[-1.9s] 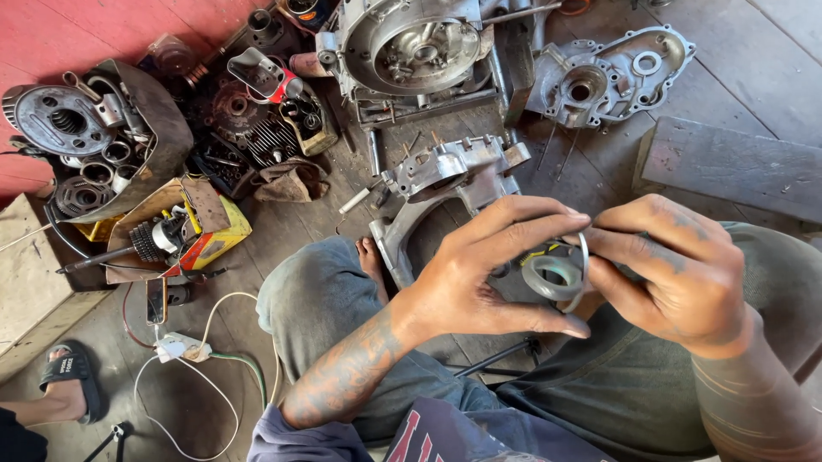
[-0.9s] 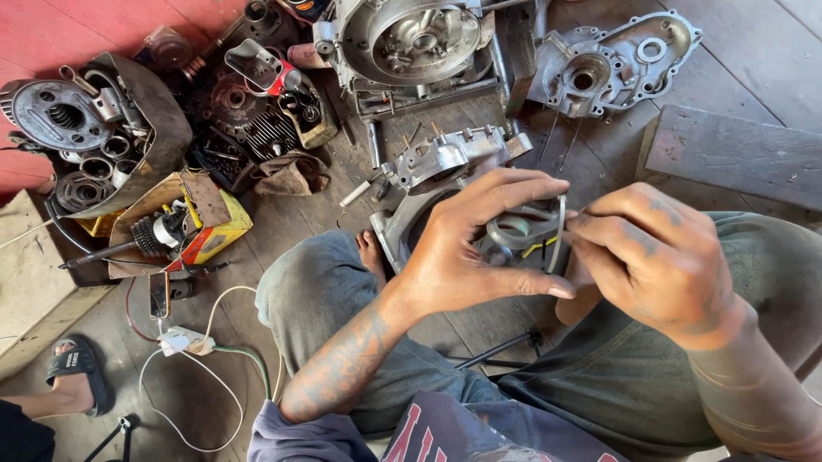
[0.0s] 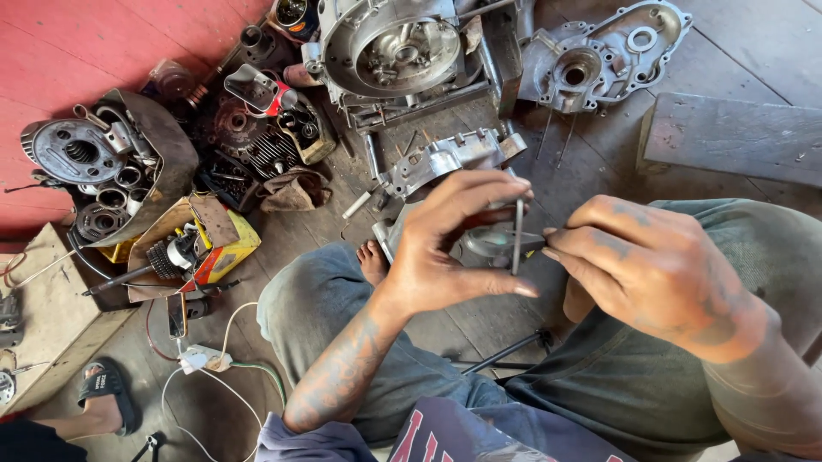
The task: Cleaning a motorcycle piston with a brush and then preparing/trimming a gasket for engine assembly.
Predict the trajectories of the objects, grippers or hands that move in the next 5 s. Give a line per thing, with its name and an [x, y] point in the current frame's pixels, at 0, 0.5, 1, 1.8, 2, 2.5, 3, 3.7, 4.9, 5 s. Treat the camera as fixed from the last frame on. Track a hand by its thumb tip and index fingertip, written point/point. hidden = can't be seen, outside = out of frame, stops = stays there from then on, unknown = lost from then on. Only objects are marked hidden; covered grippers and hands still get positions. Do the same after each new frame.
thin metal piston ring: [518, 236] [517, 248] [516, 266] [501, 236] [509, 238] [510, 242] [512, 239] [510, 227] [522, 237] [521, 236]
grey-handled scissors: [533, 239] [532, 254] [540, 264] [588, 238] [584, 258] [562, 262] [563, 237] [551, 255] [566, 233] [562, 252]
left hand: [530, 294]/[518, 189] [530, 311]/[525, 203] [529, 323]/[517, 217] [509, 308]/[507, 187] [515, 311]/[514, 192] [522, 314]/[514, 198] [525, 306]/[514, 191] [495, 277]/[520, 184] [529, 276]/[529, 187] [527, 274]/[528, 187]
right hand: [554, 248]/[555, 241] [558, 261]/[557, 254] [549, 280]/[558, 271] [594, 238]/[599, 232] [585, 265]/[579, 253] [578, 258]/[581, 247] [581, 249]/[585, 237] [570, 258]/[567, 245] [583, 240]/[584, 232] [582, 252]/[581, 242]

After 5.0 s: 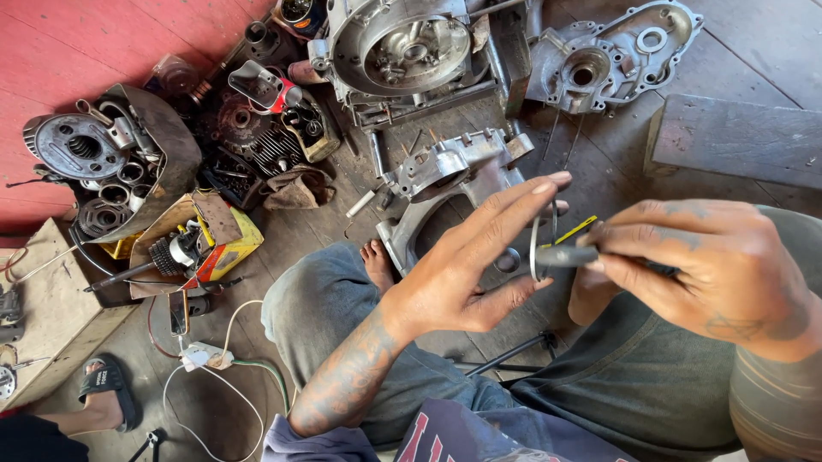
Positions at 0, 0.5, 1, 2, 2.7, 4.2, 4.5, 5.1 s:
thin metal piston ring: [542, 241] [550, 252] [553, 262] [540, 269] [531, 266] [534, 272] stops
grey-handled scissors: [581, 257] [584, 266] [593, 253] [590, 260] [591, 262] [584, 274] [583, 271] [581, 277]
left hand: [546, 279]/[551, 191] [548, 294]/[559, 202] [546, 298]/[556, 213] [538, 297]/[544, 220] [537, 295]/[534, 221] [530, 296]/[538, 228] [531, 295]/[536, 228] [527, 289]/[542, 236]
right hand: [601, 257]/[600, 247] [596, 253]/[581, 242] [596, 241]/[582, 230] [605, 252]/[593, 235] [608, 251]/[595, 237] [604, 258]/[592, 248] [603, 262]/[590, 250] [597, 266]/[589, 255]

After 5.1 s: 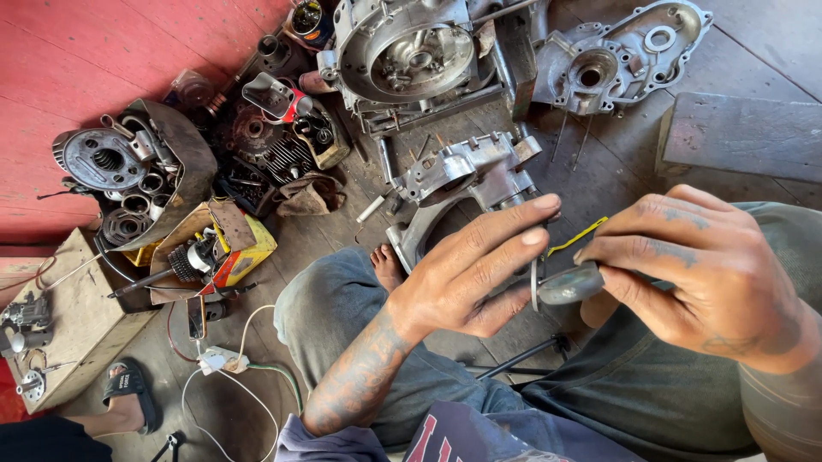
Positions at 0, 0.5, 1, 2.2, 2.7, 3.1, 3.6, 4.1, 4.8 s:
thin metal piston ring: [536, 275] [532, 273] [532, 272] [527, 241] [535, 244] [530, 239] [542, 246] stops
grey-handled scissors: [582, 276] [582, 272] [581, 272] [588, 249] stops
left hand: [528, 288]/[539, 235] [527, 282]/[533, 237] [523, 279]/[533, 239] [541, 294]/[523, 189] [547, 297]/[535, 189] [540, 298]/[535, 187] [553, 303]/[542, 191] stops
right hand: [598, 265]/[590, 254] [599, 261]/[590, 249] [597, 266]/[589, 256] [600, 236]/[589, 223] [592, 235]/[584, 226] [595, 230]/[586, 225] [599, 237]/[599, 232] [601, 226]/[598, 227] [605, 234]/[599, 230]

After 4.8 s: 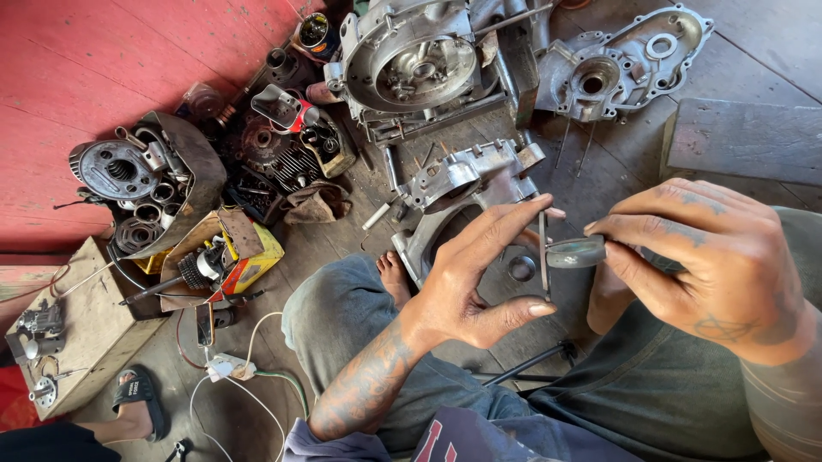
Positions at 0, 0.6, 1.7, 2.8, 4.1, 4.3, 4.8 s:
thin metal piston ring: [543, 254] [541, 254] [547, 258] [553, 259] [523, 231] stops
grey-handled scissors: [588, 250] [587, 251] [621, 215] [620, 258] [575, 253] [605, 215] [581, 216]
left hand: [552, 309]/[543, 200] [550, 310]/[542, 201] [543, 318]/[540, 208] [544, 317]/[552, 205] [535, 286]/[524, 180] [539, 287]/[529, 182] [537, 288]/[532, 182]
right hand: [604, 239]/[599, 234] [599, 250]/[597, 244] [613, 242]/[621, 218] [615, 271]/[599, 239] [582, 270]/[589, 260] [601, 239]/[613, 228] [579, 238]/[588, 225]

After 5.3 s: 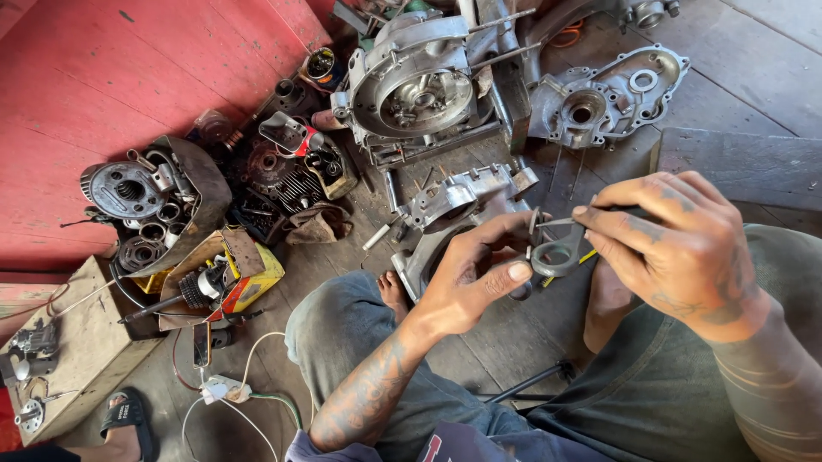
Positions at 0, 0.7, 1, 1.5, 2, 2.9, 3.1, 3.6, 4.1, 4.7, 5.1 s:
thin metal piston ring: [533, 239] [534, 272] [528, 277] [525, 279] [529, 277] [527, 242] [511, 242] [520, 251] [512, 248] [505, 242] [504, 244]
grey-handled scissors: [573, 231] [583, 269] [577, 260] [573, 262] [570, 264] [564, 242] [595, 219] [614, 265] [592, 253] [626, 238] [574, 278]
left hand: [525, 266]/[545, 217] [516, 253]/[564, 282] [519, 258]/[561, 281] [520, 261]/[558, 283] [525, 266]/[556, 275] [529, 289]/[525, 204] [511, 290]/[507, 199] [522, 298]/[518, 211] [523, 293]/[507, 210] [539, 287]/[480, 208] [540, 287]/[473, 214]
right hand: [581, 218]/[580, 217] [595, 247]/[582, 257] [585, 232]/[591, 246] [582, 246]/[579, 254] [580, 241]/[582, 249] [571, 278]/[572, 294] [592, 253]/[587, 268] [591, 249]/[590, 244] [602, 232]/[592, 231] [605, 237]/[608, 231] [575, 274]/[587, 269]

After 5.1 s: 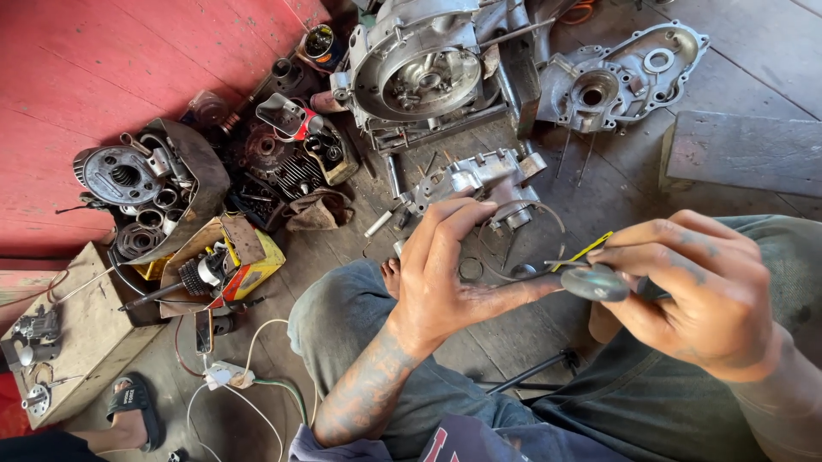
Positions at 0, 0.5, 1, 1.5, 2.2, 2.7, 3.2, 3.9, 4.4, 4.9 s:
thin metal piston ring: [520, 240] [514, 223] [508, 221] [506, 221] [499, 222] [516, 245] [515, 239] [528, 248] [508, 243] [508, 246]
grey-handled scissors: [593, 276] [585, 251] [574, 250] [577, 240] [553, 249] [571, 248] [578, 245] [569, 259] [620, 236] [578, 249]
left hand: [558, 285]/[487, 208] [556, 267]/[491, 192] [545, 270]/[477, 190] [543, 268]/[477, 190] [533, 273]/[471, 197] [558, 301]/[486, 227] [561, 294]/[480, 228] [569, 304]/[494, 230] [547, 304]/[473, 223] [551, 310]/[472, 222]
right hand: [595, 271]/[607, 266] [574, 247]/[583, 240] [561, 250]/[576, 246] [557, 246]/[566, 239] [556, 254]/[585, 255] [568, 260]/[596, 262] [576, 254]/[605, 262] [574, 263]/[602, 267] [593, 252]/[615, 253] [573, 258]/[605, 266]

